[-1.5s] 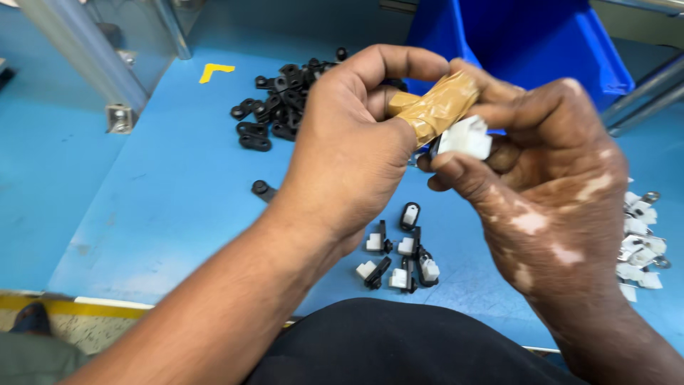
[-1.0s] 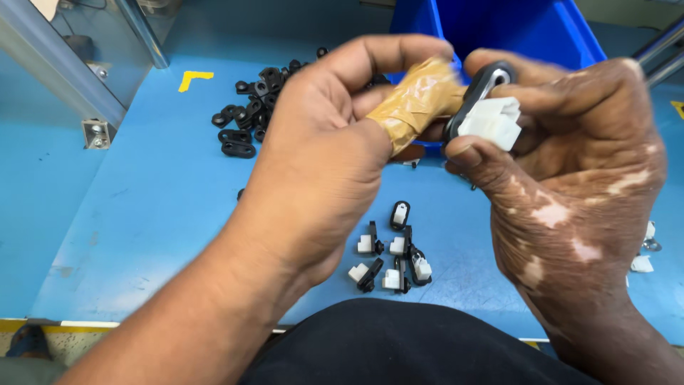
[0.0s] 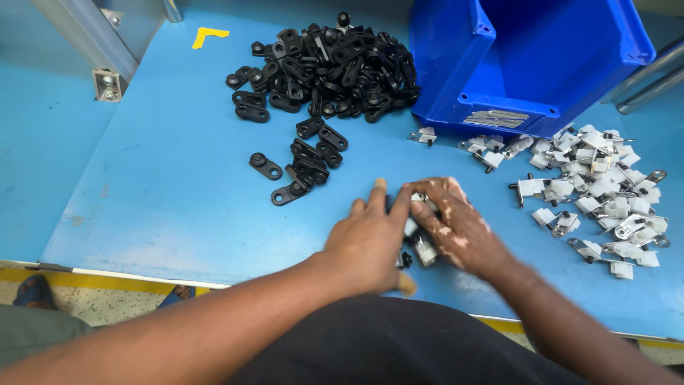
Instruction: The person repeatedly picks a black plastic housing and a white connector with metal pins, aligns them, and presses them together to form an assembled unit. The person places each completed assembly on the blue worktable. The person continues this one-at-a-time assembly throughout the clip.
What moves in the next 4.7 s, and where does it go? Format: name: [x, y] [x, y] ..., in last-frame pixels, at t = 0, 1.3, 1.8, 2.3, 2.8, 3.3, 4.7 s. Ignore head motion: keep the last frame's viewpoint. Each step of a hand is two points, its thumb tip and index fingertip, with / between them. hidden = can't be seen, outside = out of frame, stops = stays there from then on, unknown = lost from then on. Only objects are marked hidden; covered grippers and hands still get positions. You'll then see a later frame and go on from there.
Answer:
bunch of black and white assembled units: [416, 237] [7, 151] [22, 151] stops
bunch of white connectors: [486, 148] [486, 148] [486, 148] [486, 148] [485, 180] [493, 182] [402, 217]
left hand: [401, 291]/[399, 191] [40, 148]/outside [446, 194]/[427, 144] [461, 200]/[453, 137] [473, 215]/[462, 148] [488, 214]/[475, 152] [274, 97]/[239, 64]
right hand: [414, 200]/[413, 183] [276, 122]/[270, 128] [585, 134]/[598, 134] [535, 144]/[538, 135] [520, 177]/[498, 179] [527, 167]/[528, 142] [390, 239]/[414, 186]

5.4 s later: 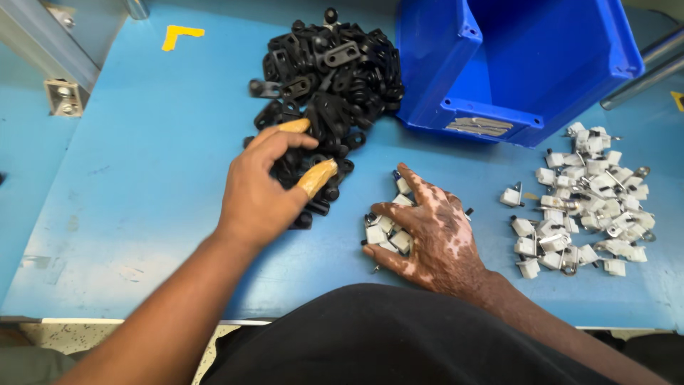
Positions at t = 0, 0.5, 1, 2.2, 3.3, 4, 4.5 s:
bunch of white connectors: [395, 222] [434, 216] [421, 226] [457, 239] stops
bunch of black oval housings: [305, 158] [311, 166] [332, 172] stops
white connector with metal pins: hidden hidden [412, 207] [442, 184] [506, 160] [530, 155] [489, 182]
black oval housing: hidden hidden hidden [392, 205] [450, 190] [464, 155] [446, 185]
left hand: [327, 169]/[309, 144] [297, 132]/[295, 99] [258, 162]/[253, 147] [378, 183]/[389, 189] [453, 154]/[458, 119] [451, 131]/[440, 99] [482, 120]/[467, 54]
right hand: [367, 254]/[375, 206] [410, 236]/[421, 204] [401, 218]/[400, 203] [447, 201]/[449, 175] [469, 178]/[525, 133] [491, 162]/[515, 132] [467, 195]/[503, 140]

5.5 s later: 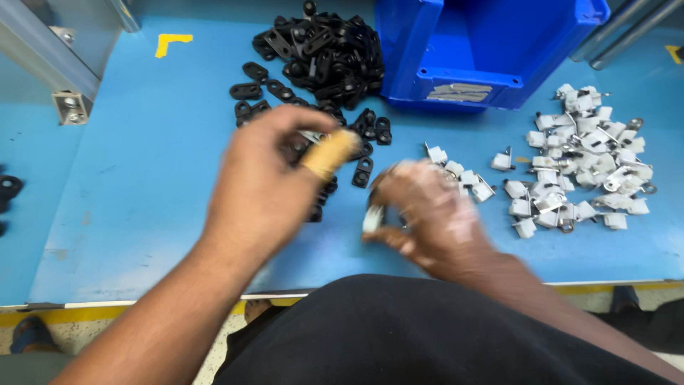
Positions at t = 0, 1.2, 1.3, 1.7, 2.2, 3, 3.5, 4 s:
black oval housing: [375, 200] [368, 225] stops
white connector with metal pins: hidden [455, 150] [448, 160] [475, 144] [421, 103] [428, 60] hidden hidden
black oval housing: hidden [327, 214] [329, 212] [351, 183] [390, 132] [419, 98] [447, 76] hidden
left hand: [350, 159]/[343, 132] [334, 226]/[321, 210] [333, 221]/[326, 208] [297, 142]/[298, 106] [363, 128]/[391, 130] [392, 109]/[411, 49] [417, 61]/[434, 9] [411, 65]/[413, 26]
right hand: [360, 235]/[371, 195] [456, 164]/[463, 156] [445, 171]/[451, 139] [480, 136]/[472, 121] [425, 131]/[424, 110] [436, 111]/[461, 66] [471, 59]/[495, 32] [497, 44]/[500, 42]

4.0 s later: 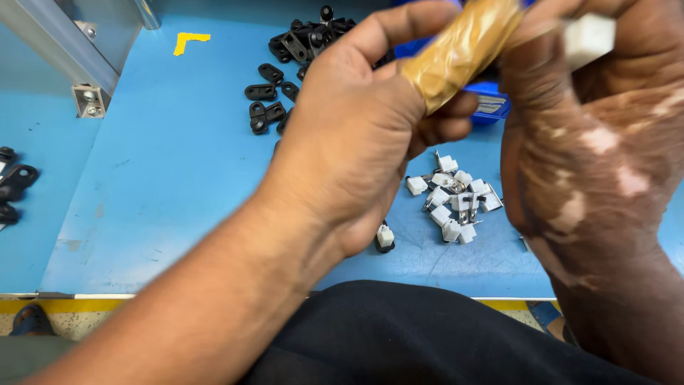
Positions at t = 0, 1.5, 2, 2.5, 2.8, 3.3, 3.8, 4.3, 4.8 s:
white connector with metal pins: hidden [487, 105] [404, 248] stops
black oval housing: hidden [479, 85] [407, 231] [409, 242] stops
white connector with metal pins: hidden hidden hidden [431, 156] [449, 153] [438, 130] [466, 78] [481, 63] [522, 65]
black oval housing: hidden hidden [324, 217] [332, 222] [351, 201] [422, 162] [459, 129] [446, 93] [474, 132]
left hand: [435, 75]/[438, 37] [434, 119]/[434, 79] [311, 236]/[317, 211] [331, 237]/[322, 213] [334, 207]/[343, 165] [398, 131]/[401, 133] [430, 107]/[430, 89] [411, 99]/[423, 47] [462, 101]/[466, 57]
right hand: [526, 60]/[526, 57] [459, 141]/[510, 119] [407, 252]/[408, 230] [431, 163]/[424, 151] [441, 167]/[435, 145] [439, 148]/[445, 115] [460, 104]/[464, 63] [469, 99]/[505, 57] [487, 100]/[545, 42]

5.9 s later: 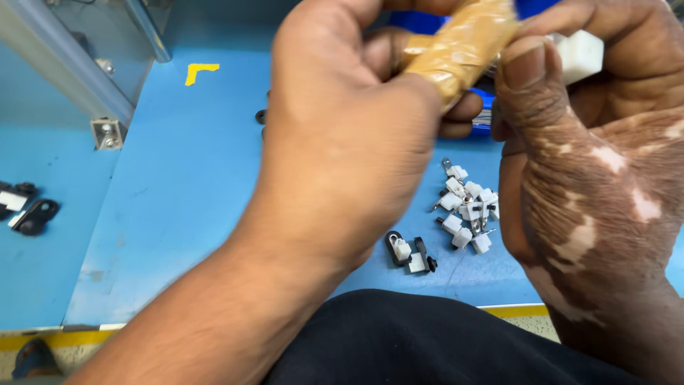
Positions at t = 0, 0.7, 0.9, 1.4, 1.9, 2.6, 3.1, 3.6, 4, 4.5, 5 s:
white connector with metal pins: [575, 56] [609, 80] [597, 102] [464, 160] [378, 270] stops
black oval housing: [549, 93] [582, 54] [607, 66] [452, 153] [393, 260] stops
white connector with metal pins: hidden hidden hidden hidden hidden [478, 150] [486, 128] [542, 73] [554, 84] [640, 74] [643, 100]
black oval housing: hidden hidden hidden hidden hidden [433, 167] [452, 114] [513, 121] [504, 137] hidden hidden
left hand: [461, 39]/outside [494, 77]/[514, 27] [476, 110]/[513, 44] [387, 143]/[409, 129] [385, 193]/[399, 188] [417, 142]/[430, 150] [421, 122]/[456, 124] [465, 129]/[479, 76] [545, 60]/[554, 25] [533, 69]/[538, 50] [530, 100]/[539, 27]
right hand: [518, 79]/[532, 62] [551, 122]/[604, 79] [512, 130]/[595, 87] [434, 183]/[470, 151] [433, 238]/[426, 216] [484, 153]/[463, 146] [488, 141]/[488, 117] [538, 101]/[551, 59] [541, 112]/[566, 80] [582, 105]/[589, 88] [588, 124]/[603, 93]

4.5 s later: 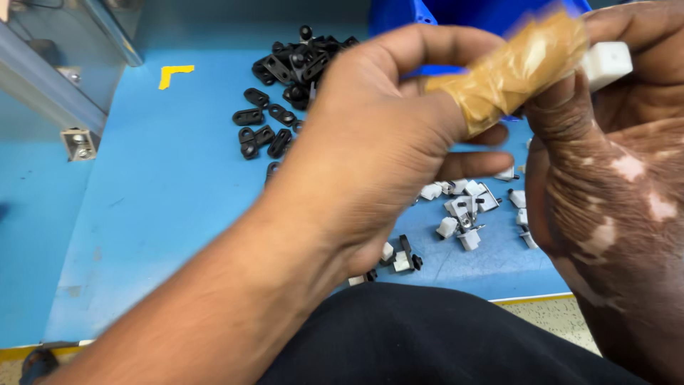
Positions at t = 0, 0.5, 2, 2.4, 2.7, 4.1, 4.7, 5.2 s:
white connector with metal pins: [604, 64] [611, 92] [379, 225] [370, 225] [370, 225] hidden hidden hidden
white connector with metal pins: hidden hidden [430, 190] [436, 179] [425, 193] [459, 136] [485, 106] [499, 94]
black oval housing: hidden hidden hidden hidden hidden [419, 161] [477, 151] [464, 127]
left hand: [496, 61]/[503, 39] [497, 94]/[503, 13] [345, 186]/[353, 169] [358, 145]/[378, 125] [362, 171]/[363, 135] [397, 142]/[416, 154] [445, 139]/[452, 102] [436, 114]/[445, 99]
right hand: [550, 98]/[560, 78] [560, 117]/[577, 82] [390, 246]/[398, 217] [441, 175]/[438, 169] [440, 199]/[444, 178] [452, 156]/[463, 121] [484, 117]/[485, 81] [486, 118]/[530, 73]

